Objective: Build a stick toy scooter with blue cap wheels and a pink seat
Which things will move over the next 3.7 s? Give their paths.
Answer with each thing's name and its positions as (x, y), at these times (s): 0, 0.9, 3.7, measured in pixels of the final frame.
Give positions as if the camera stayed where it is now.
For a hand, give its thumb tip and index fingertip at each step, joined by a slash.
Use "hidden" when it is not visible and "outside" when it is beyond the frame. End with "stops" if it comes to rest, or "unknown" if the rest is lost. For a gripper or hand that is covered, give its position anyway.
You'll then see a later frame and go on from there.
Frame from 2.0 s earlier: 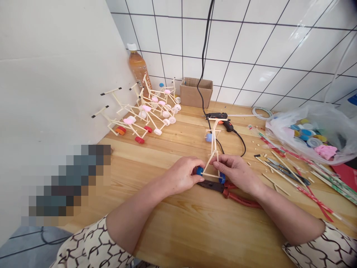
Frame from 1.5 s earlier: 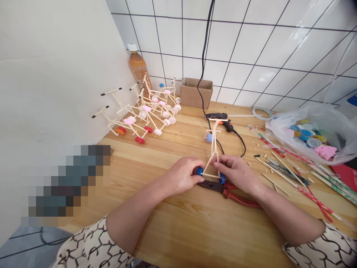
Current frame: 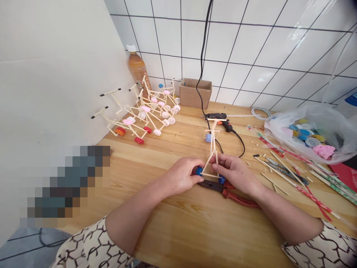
right hand: (211, 165)/(209, 166) (226, 158)/(225, 152) unknown

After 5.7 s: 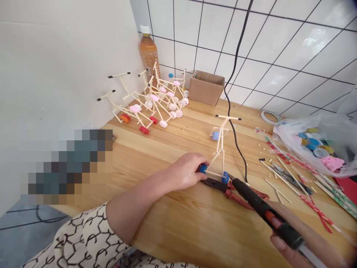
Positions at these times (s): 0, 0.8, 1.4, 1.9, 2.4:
black hot glue gun: (271, 216) (243, 202) (241, 200) stops
right hand: (266, 230)/(254, 199) (243, 215)/(233, 195) (237, 211)/(229, 191) (236, 210)/(229, 194) (238, 212)/(231, 195)

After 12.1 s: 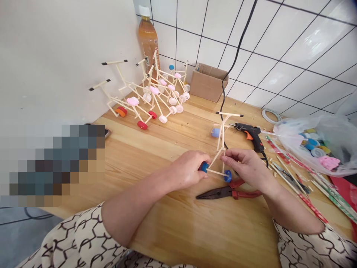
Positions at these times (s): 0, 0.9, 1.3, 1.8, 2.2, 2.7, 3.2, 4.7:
stick scooter with blue cap wheels: (220, 149) (222, 149) (222, 149) (222, 151) (227, 149) (229, 147) (227, 148) (223, 148)

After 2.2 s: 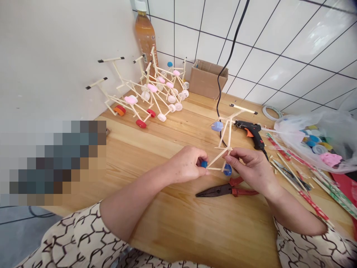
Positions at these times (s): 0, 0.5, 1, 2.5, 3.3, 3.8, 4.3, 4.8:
left hand: (210, 174)/(209, 169) (209, 174)/(209, 166) (207, 174)/(208, 166) (206, 174)/(209, 167) (206, 174)/(210, 167) (205, 173)/(212, 160) (205, 173)/(214, 157) (205, 173)/(216, 158)

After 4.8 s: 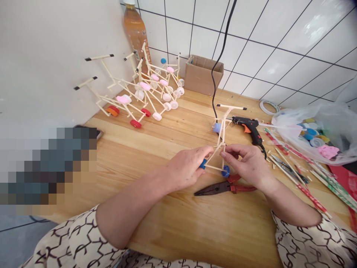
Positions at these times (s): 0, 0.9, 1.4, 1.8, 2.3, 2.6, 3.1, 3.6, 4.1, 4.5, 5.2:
left hand: (203, 171)/(214, 155) (204, 170)/(217, 162) (203, 169)/(216, 163) (203, 169)/(217, 162) (204, 169)/(217, 161) (204, 169)/(218, 162) (204, 169)/(217, 163) stops
right hand: (222, 152)/(223, 161) (223, 153)/(222, 160) (222, 164)/(220, 161) (227, 177)/(221, 160) stops

